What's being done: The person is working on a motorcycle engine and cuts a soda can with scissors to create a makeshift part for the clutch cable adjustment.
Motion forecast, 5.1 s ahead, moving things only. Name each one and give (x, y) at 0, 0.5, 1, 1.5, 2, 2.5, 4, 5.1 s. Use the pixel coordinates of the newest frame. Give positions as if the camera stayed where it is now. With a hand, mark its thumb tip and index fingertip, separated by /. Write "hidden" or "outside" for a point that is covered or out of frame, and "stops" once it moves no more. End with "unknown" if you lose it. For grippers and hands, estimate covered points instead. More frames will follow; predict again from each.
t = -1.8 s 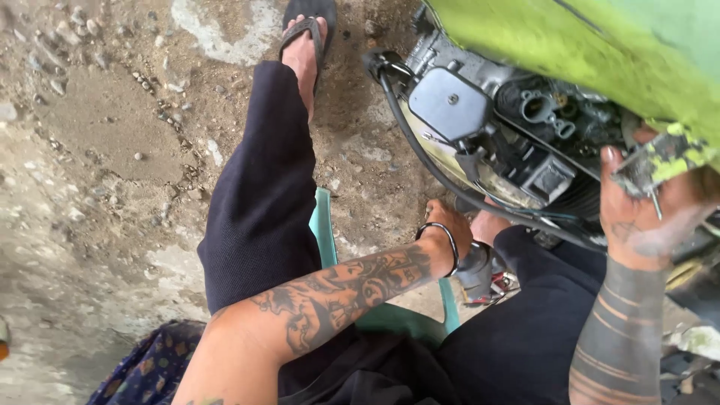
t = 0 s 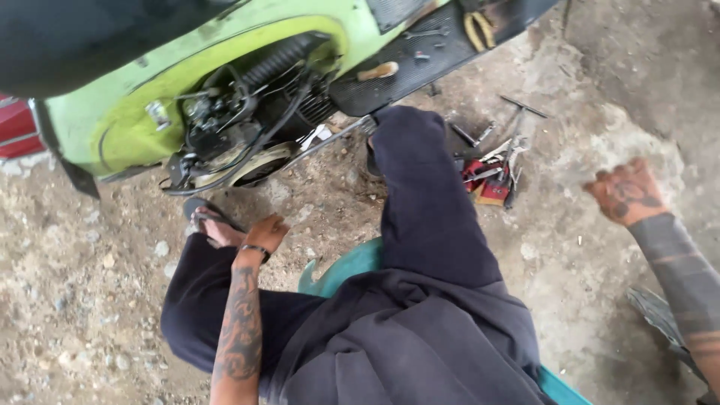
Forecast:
left hand: (288, 224)/(283, 218) (292, 254)/(289, 246) (292, 254)/(288, 245) (286, 260)/(281, 250) (290, 260)/(285, 253) (285, 258)/(279, 251) (279, 247)/(279, 238) (209, 136)/(204, 139)
right hand: (590, 189)/(580, 177) (537, 308)/(537, 297) (539, 302)/(533, 296) (512, 314)/(513, 300) (507, 313)/(506, 307) (509, 307)/(509, 299) (547, 297)/(535, 285) (350, 128)/(336, 113)

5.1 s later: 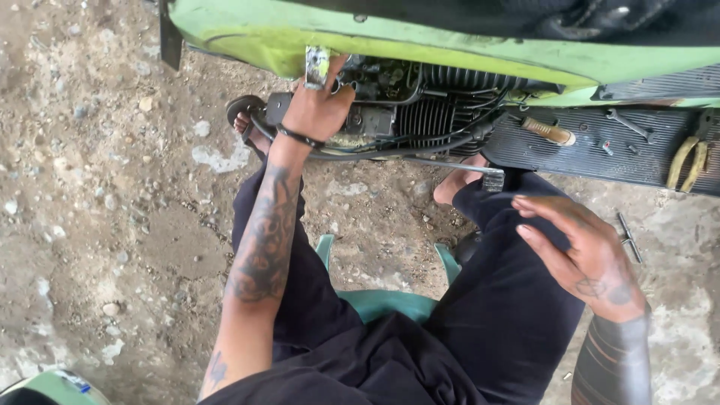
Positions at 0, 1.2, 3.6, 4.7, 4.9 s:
left hand: (345, 92)/(339, 94) (349, 102)/(357, 78) (327, 83)/(314, 58) (331, 221)/(334, 204) (333, 225)/(336, 209)
right hand: (521, 232)/(519, 203) (494, 186)/(486, 165) (617, 191)/(636, 173) outside outside

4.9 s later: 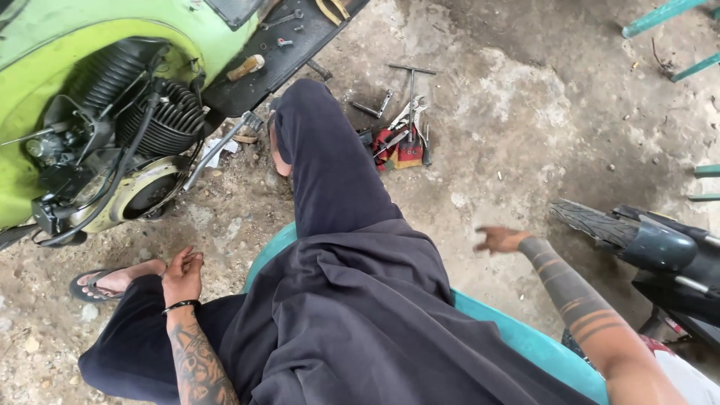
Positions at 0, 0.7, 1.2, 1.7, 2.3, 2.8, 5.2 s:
left hand: (199, 258)/(191, 247) (212, 260)/(203, 249) (218, 263)/(210, 251) (199, 220)/(197, 202) (64, 177)/(84, 173) (218, 132)/(213, 126) outside
right hand: (473, 247)/(475, 228) (563, 142)/(565, 135) (479, 201)/(485, 189) (425, 181)/(430, 173) (531, 245)/(522, 224) (694, 201)/(689, 193) unknown

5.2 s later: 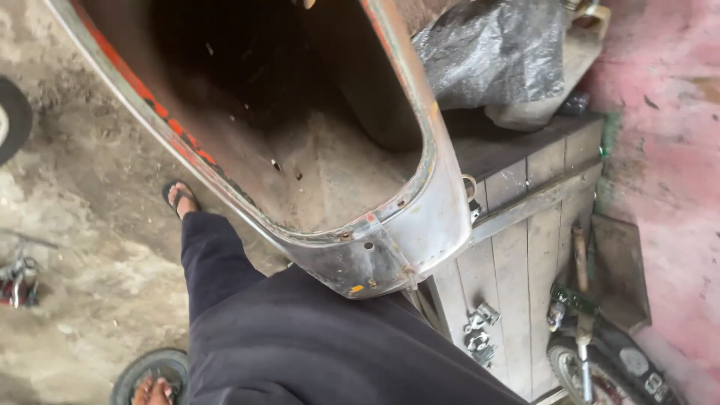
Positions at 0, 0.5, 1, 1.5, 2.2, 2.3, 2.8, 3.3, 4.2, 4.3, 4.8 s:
left hand: (167, 365)/(159, 363) (174, 396)/(168, 396) (116, 397)/(91, 385) outside outside outside outside outside outside outside outside

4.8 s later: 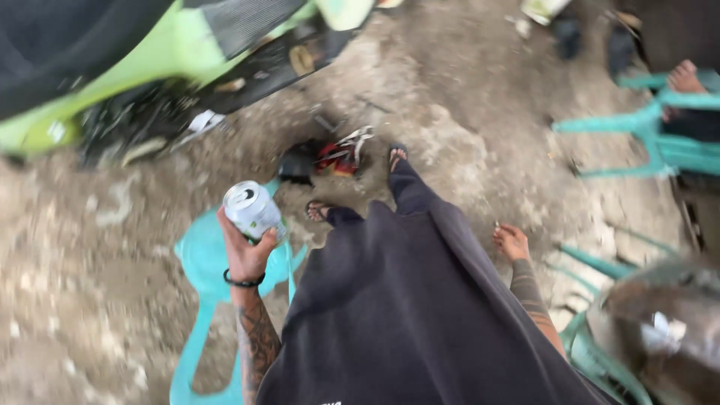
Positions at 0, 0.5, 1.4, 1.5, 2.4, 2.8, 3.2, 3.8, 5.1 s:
light blue and green soda can: (254, 211) (373, 202) (363, 207) (349, 210) (373, 181) (360, 182) (353, 165) (346, 163) (222, 175)
turquoise plastic chair with broken back: (225, 256) (225, 256) (225, 256) (225, 256) (225, 256) (225, 256) (229, 251) (165, 285) (84, 294)
left hand: (277, 232)/(239, 199) (383, 221)/(356, 181) (370, 235)/(362, 181) (356, 238)/(348, 186) unknown
right hand: (496, 228)/(500, 225) (530, 198)/(532, 191) (582, 254)/(602, 174) (615, 236)/(659, 155) (361, 188)/(379, 167) (356, 190)/(364, 169) (350, 170)/(356, 150) (342, 168)/(348, 150) (228, 185)/(215, 169)

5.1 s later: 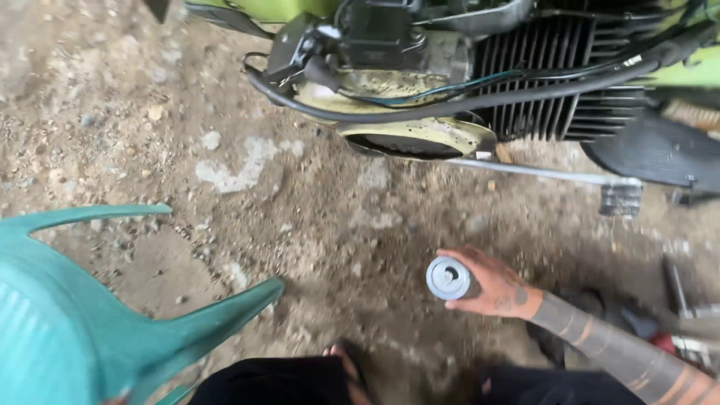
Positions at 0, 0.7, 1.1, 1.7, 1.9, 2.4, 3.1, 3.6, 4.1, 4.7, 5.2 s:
light blue and green soda can: (449, 278) (492, 237) (472, 266) (525, 305) (528, 308) (525, 302) (469, 258) (439, 252) (444, 257) (453, 285) (452, 281)
turquoise plastic chair with broken back: (34, 332) (207, 371) stops
left hand: (163, 397)/(160, 363) (506, 302)/(461, 215) (465, 306)/(461, 247) (492, 324)/(528, 290) (495, 334)/(527, 292) (495, 326)/(513, 277) (465, 273)/(454, 233) (434, 254)/(418, 239) (445, 274)/(426, 244) (443, 313)/(444, 266) (439, 307)/(441, 266)
right hand: (449, 307)/(441, 254) (484, 269)/(512, 187) (470, 302)/(470, 236) (530, 327)/(558, 292) (537, 332)/(562, 307) (549, 330)/(560, 313) (486, 289)/(496, 268) (462, 282)/(473, 256) (465, 278)/(470, 255) (446, 296)/(458, 253) (451, 298)/(466, 243)

